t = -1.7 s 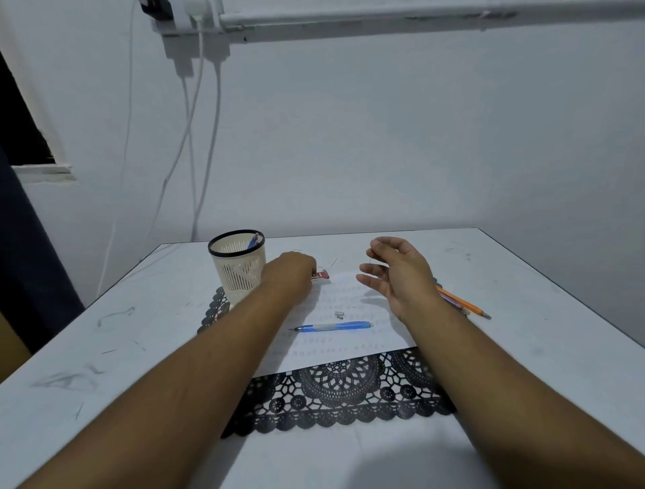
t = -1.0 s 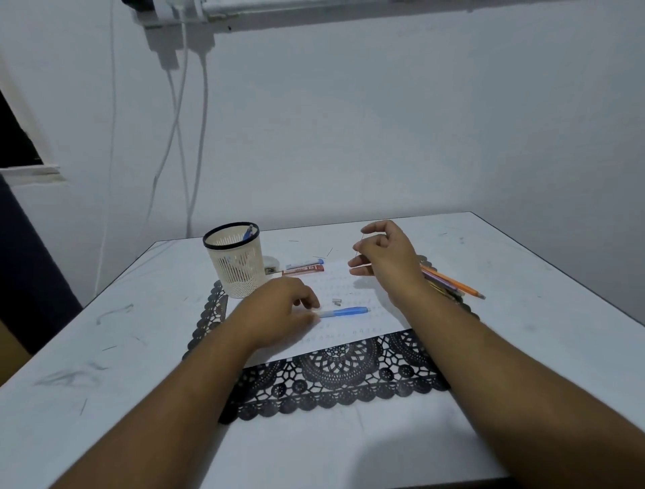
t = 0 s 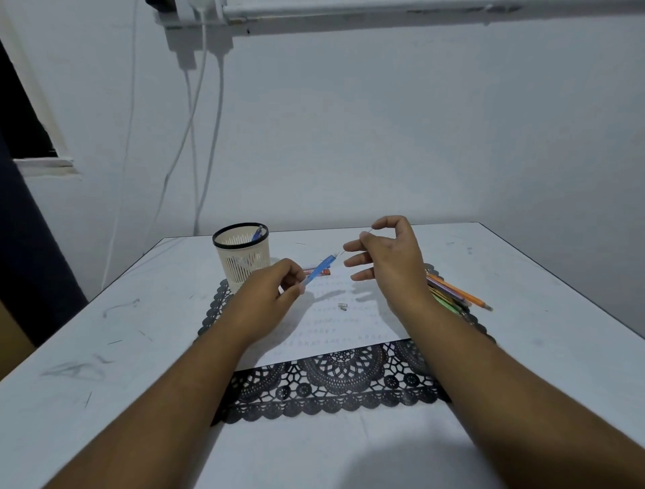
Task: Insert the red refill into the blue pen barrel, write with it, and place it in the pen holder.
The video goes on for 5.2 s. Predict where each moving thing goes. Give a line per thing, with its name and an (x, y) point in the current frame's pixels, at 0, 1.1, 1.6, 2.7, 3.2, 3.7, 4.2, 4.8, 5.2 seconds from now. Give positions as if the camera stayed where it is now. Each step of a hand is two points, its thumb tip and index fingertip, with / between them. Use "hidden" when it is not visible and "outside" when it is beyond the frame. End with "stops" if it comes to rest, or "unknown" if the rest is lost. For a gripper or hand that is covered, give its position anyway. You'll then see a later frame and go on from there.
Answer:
small silver pen cap: (343, 307) (343, 307) (343, 307) (343, 307) (343, 307) (341, 309) (342, 290) (342, 266) (339, 265)
right hand: (365, 231)/(373, 226) (366, 229)/(372, 224) (363, 230)/(371, 224) (348, 242)/(351, 242) (343, 256)/(339, 262) (341, 309)/(344, 310) (353, 289)/(354, 293) (348, 263)/(345, 263) (344, 260)/(341, 262)

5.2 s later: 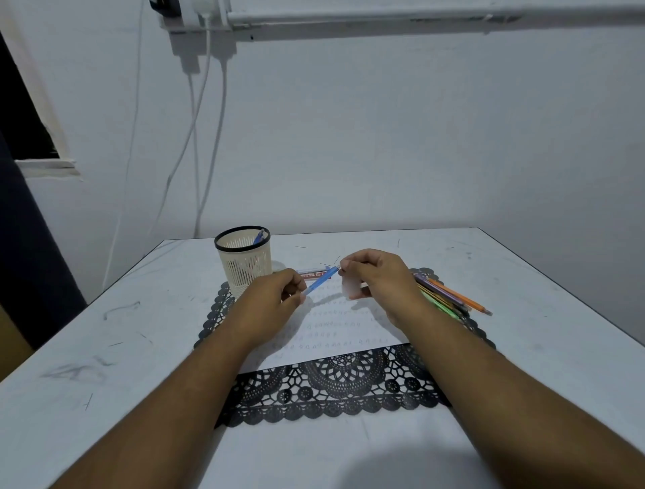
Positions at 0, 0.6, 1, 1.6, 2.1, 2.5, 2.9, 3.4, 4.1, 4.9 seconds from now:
small silver pen cap: (341, 268) (341, 268) (340, 267) (352, 283) (351, 277) (351, 271) (351, 266) (340, 268) (341, 275) hidden
right hand: (346, 263)/(343, 265) (346, 262)/(344, 265) (345, 261)/(342, 266) (365, 270)/(359, 270) (360, 282)/(352, 289) (362, 286)/(358, 293) (357, 264)/(351, 267) (346, 262)/(341, 267) (341, 265)/(341, 276) (342, 256)/(354, 293)

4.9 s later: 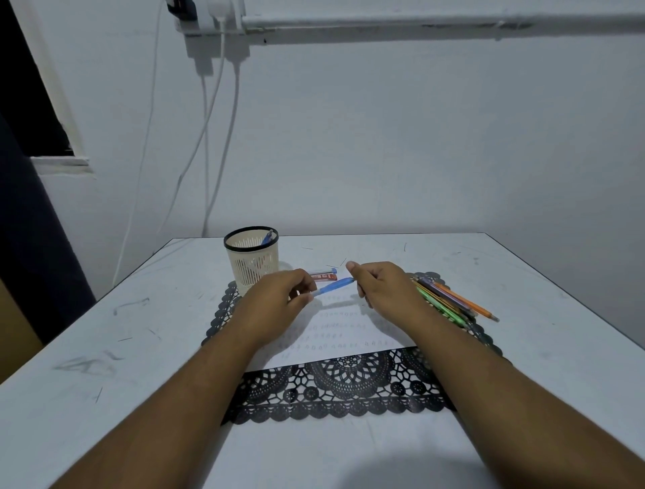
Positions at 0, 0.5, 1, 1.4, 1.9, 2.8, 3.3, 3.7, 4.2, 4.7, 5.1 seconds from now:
blue mechanical pen: (326, 288) (336, 276) (349, 275) stops
left hand: (312, 292)/(317, 290) (319, 301)/(325, 287) (329, 311)/(327, 310) (328, 306)/(328, 306) stops
right hand: (350, 258)/(361, 295) (354, 249)/(347, 255) (370, 238)/(363, 261) (368, 243)/(364, 267) (371, 244)/(369, 267) (369, 242)/(370, 266) (370, 241)/(370, 266) (368, 242)/(369, 267) (366, 244)/(369, 267) (365, 243)/(370, 267) (368, 239)/(364, 262)

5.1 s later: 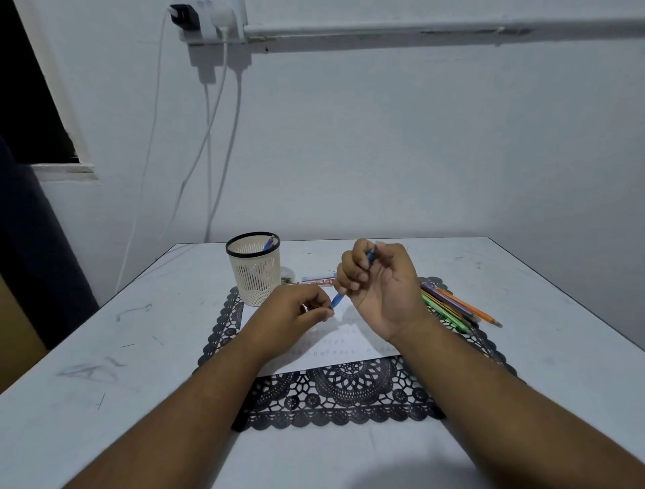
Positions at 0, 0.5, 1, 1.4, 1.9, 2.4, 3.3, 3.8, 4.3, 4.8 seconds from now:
blue mechanical pen: (352, 279) (359, 277) (360, 276) (361, 275) (368, 271) (368, 271) (366, 283) (341, 305) (325, 325) (330, 320)
small silver pen cap: hidden (388, 248) (389, 244) (392, 242) (402, 242) (402, 243) (398, 263) (371, 278) (350, 292) (355, 287)
left hand: (331, 311)/(330, 313) (330, 304)/(331, 307) (331, 305)/(333, 308) (331, 305)/(332, 307) (328, 304)/(333, 304) (329, 304)/(334, 304) (280, 306)/(269, 325) (289, 309)/(273, 326) (297, 313)/(275, 325) (301, 314)/(277, 324)
right hand: (369, 245)/(364, 268) (383, 244)/(383, 269) (383, 243)/(383, 269) (390, 241)/(382, 268) (398, 243)/(395, 266) (400, 241)/(393, 266) (339, 300)/(333, 300) (313, 340)/(310, 336) (304, 358)/(305, 354) (309, 349)/(308, 346)

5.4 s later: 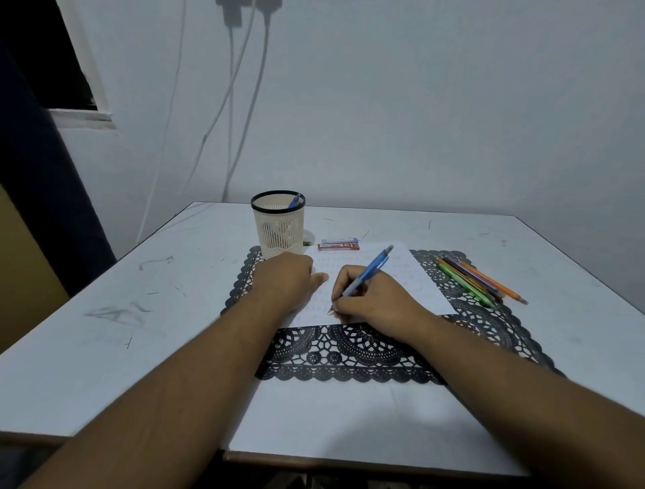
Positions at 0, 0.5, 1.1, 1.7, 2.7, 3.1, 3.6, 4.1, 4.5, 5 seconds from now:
blue mechanical pen: (361, 279) (358, 281) (363, 279) (362, 283) (369, 282) (369, 280) (372, 281) (371, 282) (374, 281) (376, 279)
right hand: (337, 305)/(338, 303) (335, 309)/(336, 306) (340, 305)/(343, 304) (340, 310)/(344, 308) (347, 307)/(352, 306) (347, 307)/(353, 306) (349, 308)/(355, 306) (347, 307)/(355, 308) (350, 306)/(358, 305) (352, 305)/(362, 304)

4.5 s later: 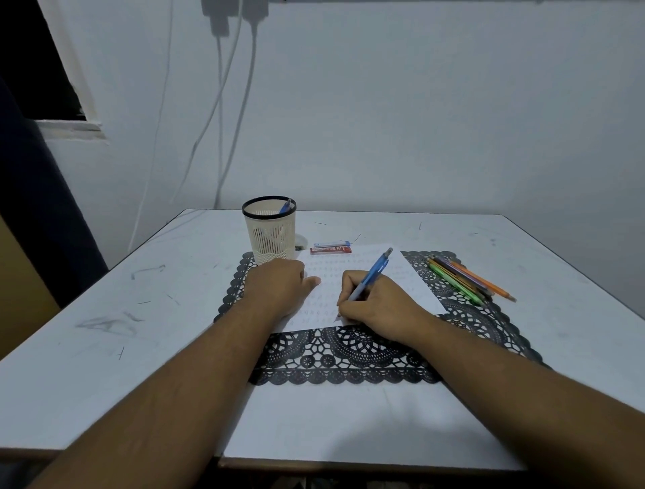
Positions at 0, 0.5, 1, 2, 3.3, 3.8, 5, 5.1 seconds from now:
blue mechanical pen: (365, 283) (367, 281) (368, 282) (385, 268) (368, 270) (365, 262) (283, 213) (283, 212)
small silver pen cap: (390, 250) (390, 249) (391, 249) (416, 243) (403, 246) (398, 238) hidden hidden
left hand: (316, 273)/(296, 286) (316, 274)/(296, 285) (317, 273)/(296, 286) (311, 264)/(297, 280) (282, 239)/(235, 205) (286, 243)/(246, 209) (288, 245)/(252, 215) (287, 244)/(252, 215)
right hand: (342, 309)/(350, 308) (345, 307)/(353, 306) (346, 308)/(355, 307) (358, 291)/(361, 287) (355, 276)/(363, 267) (366, 258)/(359, 261) (285, 186)/(283, 195) (289, 182)/(289, 200)

